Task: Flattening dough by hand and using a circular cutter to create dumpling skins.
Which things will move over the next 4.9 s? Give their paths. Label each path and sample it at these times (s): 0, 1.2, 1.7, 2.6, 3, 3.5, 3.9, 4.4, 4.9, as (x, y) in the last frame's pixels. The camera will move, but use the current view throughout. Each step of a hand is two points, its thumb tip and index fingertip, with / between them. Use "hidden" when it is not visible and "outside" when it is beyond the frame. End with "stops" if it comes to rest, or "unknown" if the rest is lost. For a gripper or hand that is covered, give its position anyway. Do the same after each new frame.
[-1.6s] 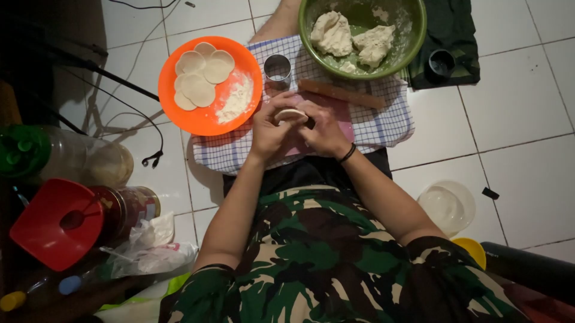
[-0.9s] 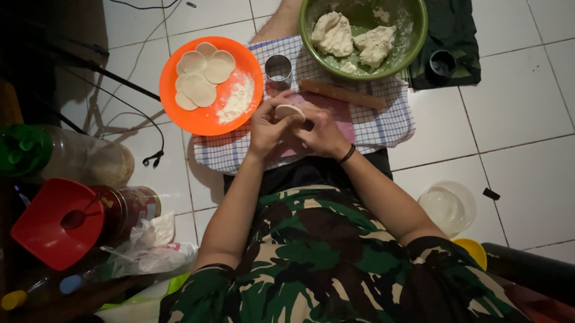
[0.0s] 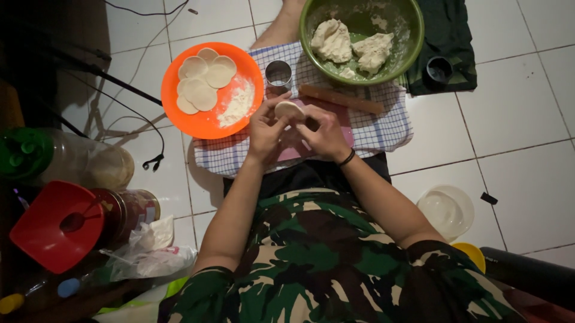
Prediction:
left hand: (298, 116)/(289, 101) (297, 114)/(290, 110) (299, 116)/(295, 108) (292, 111)/(291, 106) (301, 119)/(297, 109) (296, 114)/(294, 106) (304, 123)/(295, 105) (296, 115)/(290, 104) (288, 109)/(284, 100)

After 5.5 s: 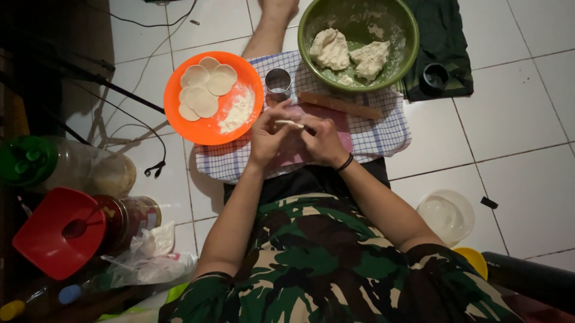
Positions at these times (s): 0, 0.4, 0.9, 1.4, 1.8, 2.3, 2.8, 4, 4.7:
left hand: (299, 124)/(289, 114) (293, 118)/(289, 113) (297, 122)/(291, 118) (294, 120)/(289, 114) (292, 120)/(288, 107) (292, 119)/(296, 101) (289, 119)/(298, 98) (284, 112)/(290, 101) (287, 111)/(288, 103)

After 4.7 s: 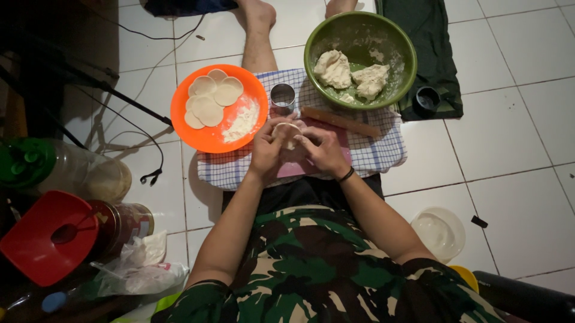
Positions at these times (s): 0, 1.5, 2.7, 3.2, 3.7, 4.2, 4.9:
left hand: (290, 124)/(291, 117) (292, 127)/(295, 113) (286, 123)/(290, 117) (281, 124)/(285, 119) (289, 130)/(291, 116) (292, 133)/(287, 115) (290, 136)/(300, 131)
right hand: (296, 139)/(295, 136) (298, 137)/(298, 134) (297, 140)/(297, 136) (292, 150)/(295, 148) (294, 144)/(294, 138) (296, 143)/(295, 140) (290, 151)/(299, 159)

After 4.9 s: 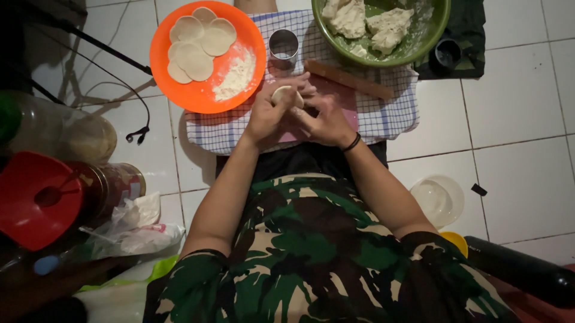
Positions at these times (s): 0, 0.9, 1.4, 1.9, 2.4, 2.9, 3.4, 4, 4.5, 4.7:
round dough dumpling skin: (287, 98) (292, 95) (295, 91) (306, 86) (295, 93) (297, 99) (306, 93) (297, 95) stops
left hand: (293, 92)/(304, 87) (295, 80)/(310, 84) (285, 79)/(300, 72) (287, 83)/(298, 72) (284, 76)/(298, 65) (295, 86)/(311, 83) (298, 87)/(305, 66) (290, 85)/(294, 65) (294, 82)/(296, 71) (291, 80)/(298, 66)
right hand: (291, 109)/(300, 119) (293, 116)/(295, 105) (299, 98)/(298, 94) (309, 89)/(307, 87) (292, 105)/(294, 96) (296, 108)/(299, 103) (304, 96)/(306, 94) (306, 92)/(301, 89) (309, 92)/(305, 91) (310, 89)/(303, 89)

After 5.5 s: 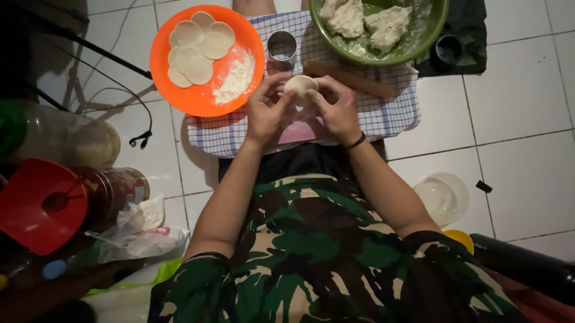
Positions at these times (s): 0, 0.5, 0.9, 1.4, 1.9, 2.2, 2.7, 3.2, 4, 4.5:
left hand: (295, 91)/(288, 72) (291, 87)/(286, 80) (286, 81)/(277, 63) (284, 85)/(278, 64) (293, 91)/(283, 63) (286, 87)/(283, 64) (301, 94)/(290, 68) (295, 85)/(291, 73) (296, 84)/(293, 78) (290, 82)/(290, 80)
right hand: (307, 92)/(306, 89) (337, 76)/(326, 57) (326, 80)/(323, 78) (295, 103)/(294, 73) (291, 112)/(294, 78) (291, 105)/(296, 78) (301, 94)/(307, 77) (304, 93)/(306, 81) (299, 95)/(298, 82) (302, 89)/(296, 77)

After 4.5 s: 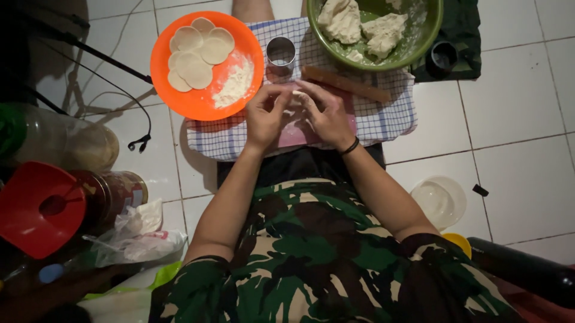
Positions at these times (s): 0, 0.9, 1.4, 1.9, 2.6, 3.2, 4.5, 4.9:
left hand: (287, 91)/(287, 88) (299, 96)/(299, 89) (299, 93)/(299, 87) (298, 97)/(292, 93) (299, 99)/(294, 97) (293, 90)/(291, 90) (291, 91)/(285, 83) (292, 88)/(282, 79)
right hand: (299, 97)/(293, 85) (298, 102)/(297, 96) (291, 105)/(294, 84) (305, 96)/(305, 85) (303, 93)/(303, 86) (294, 101)/(300, 79) (295, 100)/(296, 88) (305, 92)/(305, 83)

